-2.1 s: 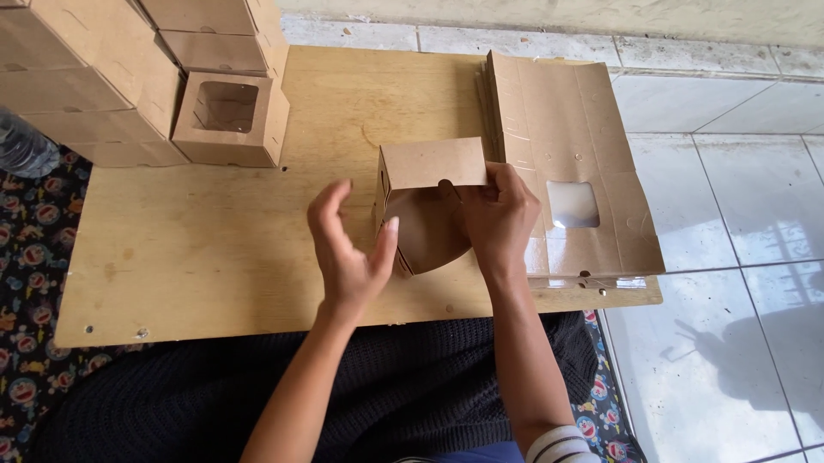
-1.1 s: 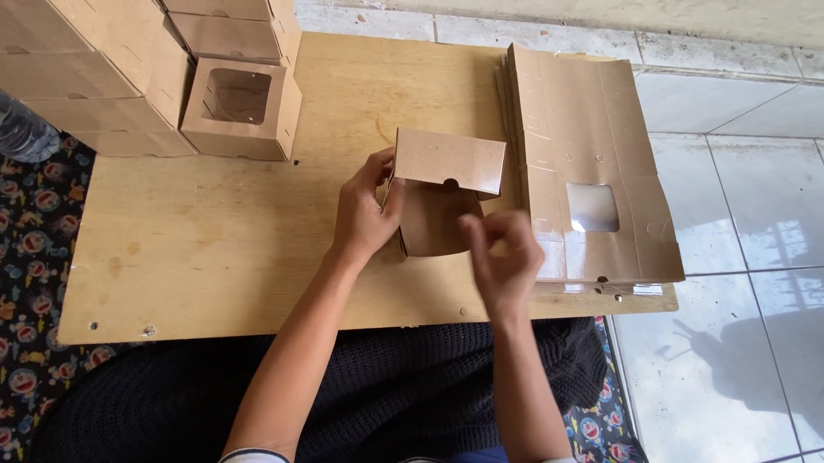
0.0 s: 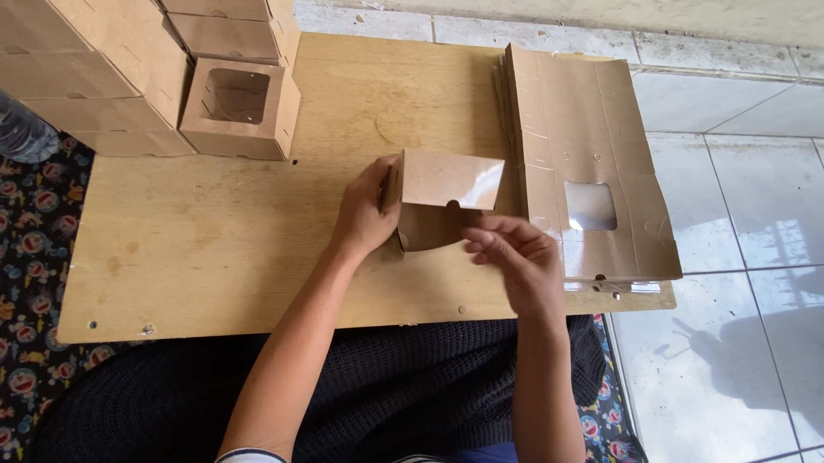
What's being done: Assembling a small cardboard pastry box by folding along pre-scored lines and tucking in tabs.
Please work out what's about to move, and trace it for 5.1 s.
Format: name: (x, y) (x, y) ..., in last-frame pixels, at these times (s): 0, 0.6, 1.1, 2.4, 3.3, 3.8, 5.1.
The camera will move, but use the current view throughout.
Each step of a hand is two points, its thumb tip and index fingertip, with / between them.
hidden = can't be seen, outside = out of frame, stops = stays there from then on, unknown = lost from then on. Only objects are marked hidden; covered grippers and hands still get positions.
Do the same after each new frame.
small brown cardboard pastry box with window: (443, 199) (441, 194) (436, 206) (421, 216) (419, 213) (427, 195) (424, 153)
left hand: (397, 188)/(406, 160) (397, 192)/(400, 178) (377, 182)/(387, 136) (340, 216)/(383, 187) (397, 277)/(392, 170) (417, 208)/(390, 142) (379, 151)/(386, 140)
right hand: (480, 234)/(482, 223) (499, 190)/(490, 176) (489, 213)/(504, 163) (478, 236)/(468, 217) (437, 270)/(480, 186) (434, 247)/(494, 172) (402, 194)/(404, 164)

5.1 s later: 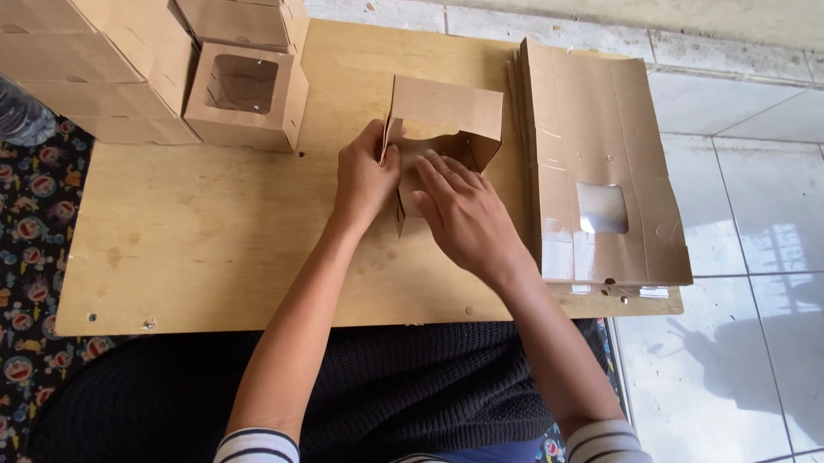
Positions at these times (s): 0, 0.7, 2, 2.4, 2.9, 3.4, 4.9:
small brown cardboard pastry box with window: (440, 152) (449, 164) (458, 186) (463, 187) (465, 200) (460, 208) (448, 204)
left hand: (393, 147)/(400, 136) (395, 159)/(407, 147) (411, 175)/(422, 158) (411, 179)/(424, 164) (429, 206)/(435, 155) (440, 272)/(435, 194) (422, 251)/(414, 180)
right hand: (417, 195)/(420, 163) (397, 189)/(419, 204) (511, 198)/(523, 131) (534, 183)/(522, 111) (519, 215)/(521, 152) (513, 238)/(511, 191) (492, 249)/(494, 204)

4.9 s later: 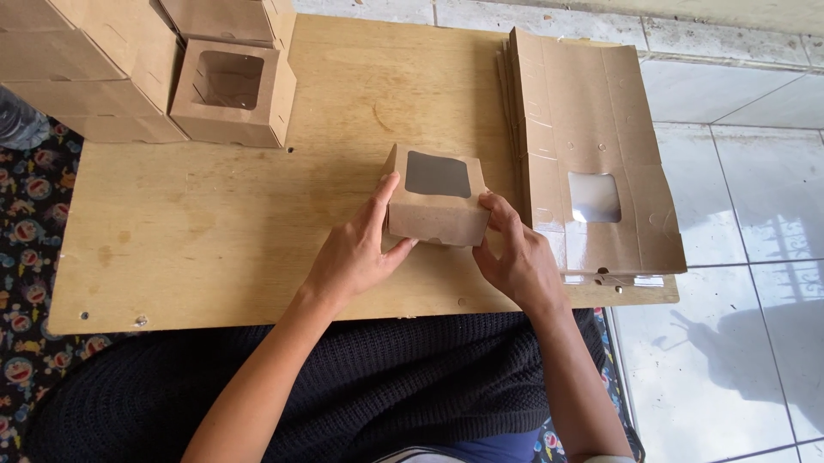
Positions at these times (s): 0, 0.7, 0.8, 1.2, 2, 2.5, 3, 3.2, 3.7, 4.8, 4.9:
small brown cardboard pastry box with window: (435, 194) (437, 187) (440, 174) (431, 172) (438, 172) (435, 171) (436, 169) (435, 168) (434, 158) (413, 190) (414, 189)
left hand: (412, 242)/(400, 171) (413, 241)/(374, 162) (422, 246)/(363, 179) (440, 240)/(375, 170) (435, 236)/(377, 157) (439, 234)/(373, 157) (418, 210)/(379, 173) (399, 156)/(381, 139) (394, 173)/(394, 150) (379, 177)/(383, 149) (370, 176)/(385, 147)
right hand: (482, 239)/(481, 193) (480, 240)/(485, 201) (470, 241)/(486, 197) (456, 235)/(464, 193) (460, 232)/(467, 190) (464, 232)/(463, 188) (456, 217)/(460, 197) (473, 194)/(505, 165) (458, 206)/(472, 174) (446, 173)/(436, 174) (461, 174)/(440, 170)

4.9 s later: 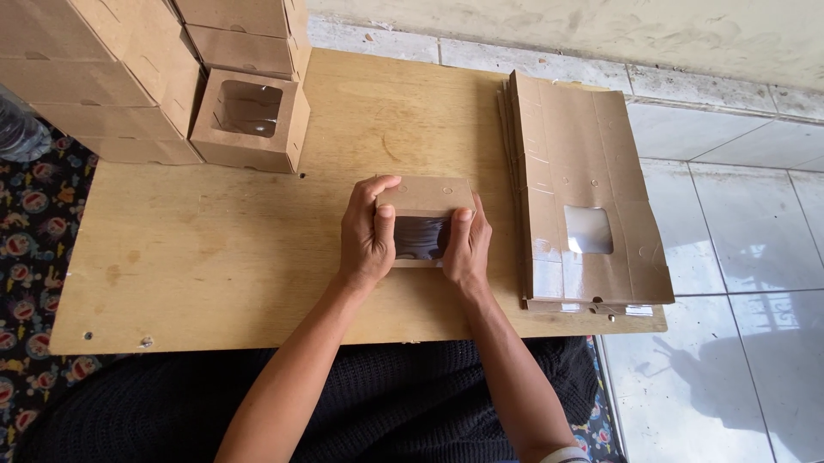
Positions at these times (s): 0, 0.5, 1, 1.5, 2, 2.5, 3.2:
small brown cardboard pastry box with window: (424, 220) (426, 205) (424, 176) (423, 179) (417, 180) (430, 174) (270, 117)
left hand: (385, 207)/(398, 179) (396, 189)/(374, 144) (431, 217)/(375, 152) (389, 191)/(373, 150) (374, 196)/(364, 156) (396, 197)/(383, 158) (232, 159)/(206, 114)
right hand: (468, 207)/(446, 201) (451, 198)/(439, 180) (457, 196)/(467, 164) (469, 202)/(464, 167) (472, 212)/(460, 174) (480, 201)/(470, 175) (269, 179)/(312, 120)

